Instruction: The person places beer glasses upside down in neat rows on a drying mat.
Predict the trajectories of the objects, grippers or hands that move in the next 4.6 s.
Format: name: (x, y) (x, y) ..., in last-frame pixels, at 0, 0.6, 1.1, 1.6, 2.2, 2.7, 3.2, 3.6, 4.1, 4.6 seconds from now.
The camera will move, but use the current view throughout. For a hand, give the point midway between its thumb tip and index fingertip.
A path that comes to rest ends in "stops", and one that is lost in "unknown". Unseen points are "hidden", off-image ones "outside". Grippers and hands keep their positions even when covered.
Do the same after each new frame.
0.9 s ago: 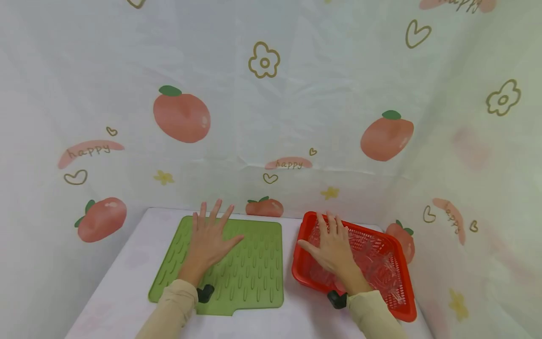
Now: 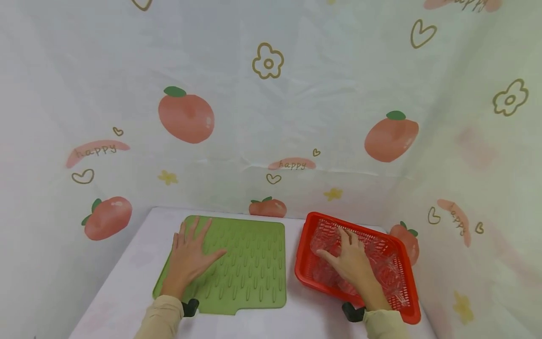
clear ribbed beer glass: (328, 265) (328, 265) (328, 265) (328, 265) (328, 264) (328, 261) (329, 256) (328, 252) (324, 246) (315, 236)
left hand: (213, 237) (200, 246) (194, 253) (192, 259) (193, 265) stops
right hand: (327, 241) (324, 252) (325, 255) (326, 258) (326, 259) (328, 253) (328, 245) (327, 241) (324, 235) (320, 230)

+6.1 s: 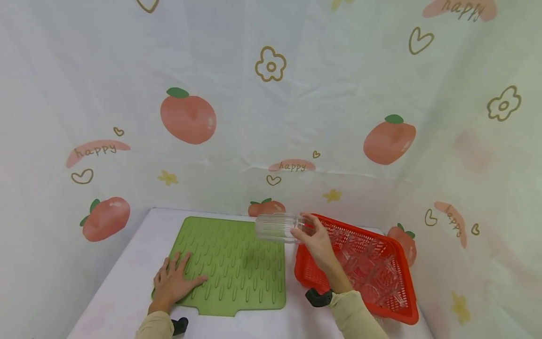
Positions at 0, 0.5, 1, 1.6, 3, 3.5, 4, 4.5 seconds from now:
clear ribbed beer glass: (280, 228) (266, 226) (255, 230) (249, 231) (233, 241) (227, 242) stops
left hand: (192, 267) (193, 267) (193, 266) (192, 258) (207, 230) (212, 230) stops
right hand: (294, 223) (281, 222) (270, 225) (263, 227) (245, 236) (240, 236) stops

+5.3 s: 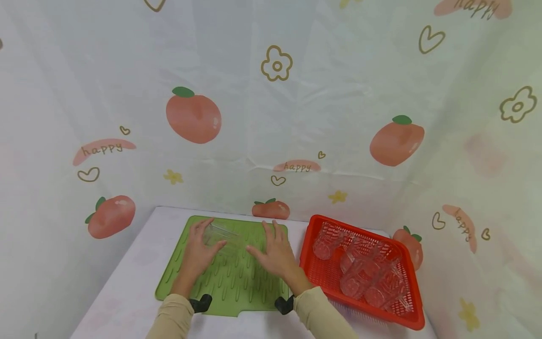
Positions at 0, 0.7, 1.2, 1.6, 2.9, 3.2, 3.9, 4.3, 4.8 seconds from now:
clear ribbed beer glass: (221, 237) (208, 233) (202, 230) (200, 226) (207, 222) stops
left hand: (216, 231) (212, 230) (208, 226) (205, 223) (206, 217) (204, 217) (197, 227) (197, 240) (197, 252)
right hand: (252, 236) (258, 236) (273, 235) (280, 235) unknown

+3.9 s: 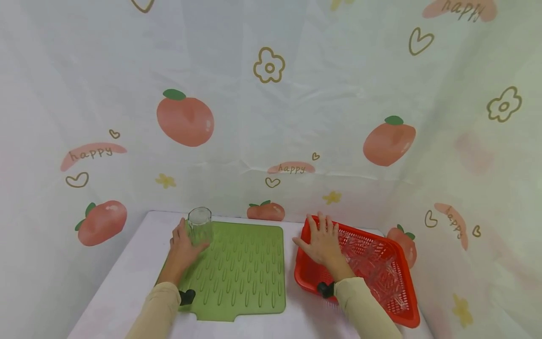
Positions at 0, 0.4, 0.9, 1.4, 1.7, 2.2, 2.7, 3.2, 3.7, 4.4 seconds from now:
left hand: (190, 231) (191, 244) (192, 256) (193, 263) stops
right hand: (299, 228) (303, 225) (307, 225) (309, 228) (311, 230) (317, 233) (319, 233) (317, 234) (317, 231) (318, 226)

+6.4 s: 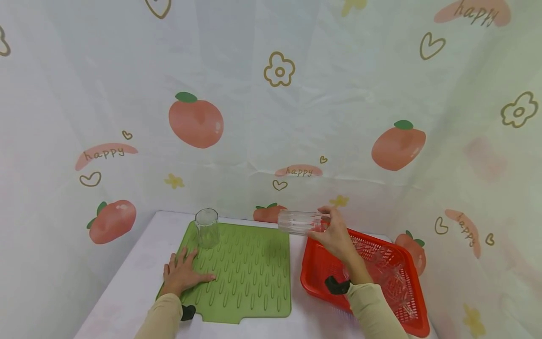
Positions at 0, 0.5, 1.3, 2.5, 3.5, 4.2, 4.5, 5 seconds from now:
clear ribbed beer glass: (303, 222) (290, 222) (274, 224) (249, 236) (246, 243) stops
right hand: (310, 223) (300, 222) (283, 227) (257, 236) (253, 243) stops

